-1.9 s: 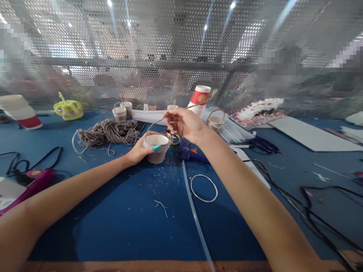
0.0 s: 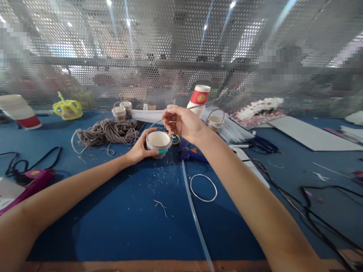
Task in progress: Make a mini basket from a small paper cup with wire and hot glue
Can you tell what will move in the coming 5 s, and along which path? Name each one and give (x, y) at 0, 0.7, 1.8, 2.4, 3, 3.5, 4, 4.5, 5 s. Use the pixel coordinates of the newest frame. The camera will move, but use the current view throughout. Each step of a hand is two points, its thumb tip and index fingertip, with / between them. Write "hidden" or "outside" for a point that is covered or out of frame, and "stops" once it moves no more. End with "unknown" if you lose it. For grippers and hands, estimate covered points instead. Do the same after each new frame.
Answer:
small yarn-wrapped paper cup: (158, 144) (153, 137) (162, 147) (162, 150) stops
thin brown wire handle: (173, 114) (171, 115) (169, 115) (169, 116) (167, 118) stops
left hand: (161, 152)/(156, 130) (161, 148)/(149, 124) (162, 153)/(157, 130) (161, 150)/(162, 134) (161, 149)/(163, 146) (161, 148)/(158, 147) (161, 146)/(162, 149) stops

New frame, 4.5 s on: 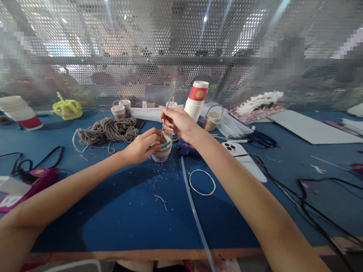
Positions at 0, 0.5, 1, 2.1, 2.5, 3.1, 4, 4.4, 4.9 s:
thin brown wire handle: (164, 116) (164, 116) (160, 111) (162, 113) (162, 115) (161, 119) (153, 118) (153, 121) (152, 123)
left hand: (161, 143)/(163, 144) (161, 143)/(162, 146) (160, 144)/(160, 145) (160, 145)/(160, 146) (161, 145)/(161, 146) (160, 145)/(161, 146) (163, 154)/(159, 134) (168, 161)/(155, 132) (167, 165)/(160, 134)
right hand: (161, 105)/(163, 118) (160, 108)/(162, 119) (151, 111)/(162, 123) (150, 129)/(163, 137) (152, 128)/(166, 135) (152, 127)/(168, 133) (154, 127)/(162, 135) (155, 124)/(164, 135) (157, 126)/(167, 135)

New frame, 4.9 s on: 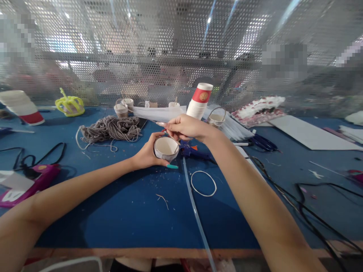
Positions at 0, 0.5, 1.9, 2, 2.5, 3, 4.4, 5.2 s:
thin brown wire handle: (157, 123) (155, 126) (153, 128) (153, 127) (152, 130) (153, 132) (154, 135) (156, 138)
left hand: (170, 166)/(164, 135) (170, 163)/(164, 139) (168, 165)/(160, 143) (167, 164)/(159, 143) (167, 163)/(157, 142) (166, 162)/(157, 142) (168, 164)/(169, 143) (148, 151)/(148, 153)
right hand: (161, 126)/(172, 136) (160, 129)/(172, 137) (161, 131)/(173, 141) (161, 129)/(174, 141) (161, 131)/(175, 142) (161, 134)/(175, 143) (162, 135)/(174, 145) (163, 141)/(177, 148)

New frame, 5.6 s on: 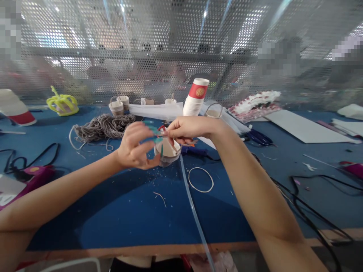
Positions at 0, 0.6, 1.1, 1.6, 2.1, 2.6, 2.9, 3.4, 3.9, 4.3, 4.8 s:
thin brown wire handle: (154, 135) (158, 137) (159, 133) (159, 131) (164, 132) (166, 131) (167, 132) (165, 133) (163, 133) (163, 134) (166, 130)
left hand: (160, 151)/(154, 135) (157, 133)/(151, 136) (158, 133)/(154, 133) (158, 130)/(160, 134) (164, 136)/(164, 132) (166, 137)/(174, 127) (170, 139)/(174, 126) (166, 134)/(165, 129) (163, 134)/(155, 142) (162, 136)/(155, 145) (164, 132)/(156, 139)
right hand: (158, 137)/(174, 145) (161, 141)/(175, 145) (169, 149)/(175, 150) (169, 148)/(174, 149) (171, 148)/(173, 148) (172, 149)/(171, 148) (172, 150)/(172, 149) (173, 147)/(175, 148) (175, 148)/(175, 148) (175, 149)/(176, 149) (186, 139)/(178, 129)

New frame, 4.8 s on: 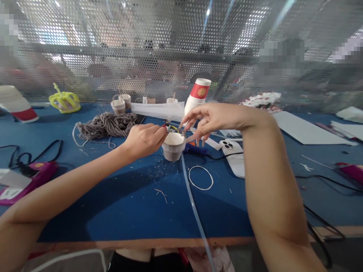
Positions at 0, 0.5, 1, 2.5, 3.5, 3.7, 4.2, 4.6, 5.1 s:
small yarn-wrapped paper cup: (173, 147) (175, 150) (166, 147) (161, 149) (160, 152) (160, 153) (165, 144) stops
thin brown wire handle: (168, 129) (169, 132) (160, 132) (153, 139) (149, 142) (149, 142) (155, 135) (156, 136) (157, 130)
left hand: (166, 131)/(158, 138) (168, 133)/(160, 137) (162, 131)/(157, 135) (157, 141)/(158, 136) (153, 143)/(157, 139) (153, 144)/(158, 140) (150, 142)/(151, 131) (149, 156)/(147, 154) (150, 145)/(148, 149)
right hand: (188, 138)/(180, 128) (180, 135)/(174, 112) (167, 155)/(166, 131) (158, 161)/(160, 137) (168, 141)/(163, 134) (160, 157)/(163, 133) (156, 152)/(172, 130) (156, 153)/(172, 132) (173, 157)/(180, 124)

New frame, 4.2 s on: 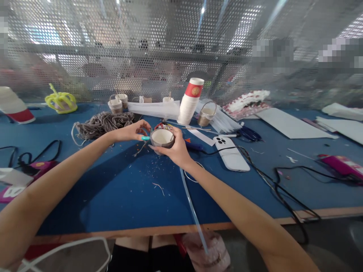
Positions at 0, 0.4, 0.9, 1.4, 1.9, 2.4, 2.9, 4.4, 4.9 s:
thin brown wire handle: (152, 133) (153, 133) (154, 128) (154, 125) (154, 126) (153, 127) stops
scissors with red and yellow handles: (164, 125) (164, 125) (164, 125) (164, 125) (164, 125) (167, 126) (165, 124) (182, 93) (176, 99)
left hand: (148, 139)/(149, 129) (147, 153)/(145, 151) (148, 142)/(146, 147) (147, 139)/(147, 144) (145, 138)/(146, 143) (135, 119)/(147, 140) (141, 131)/(147, 139) (142, 129)/(146, 141) (144, 124)/(143, 106)
right hand: (154, 148)/(168, 127) (153, 149)/(168, 129) (169, 153)/(176, 122) (189, 151)/(186, 142) (193, 146)/(193, 137) (168, 133)/(171, 128) (170, 128)/(172, 129) (183, 95)/(178, 100) (164, 94)/(156, 99)

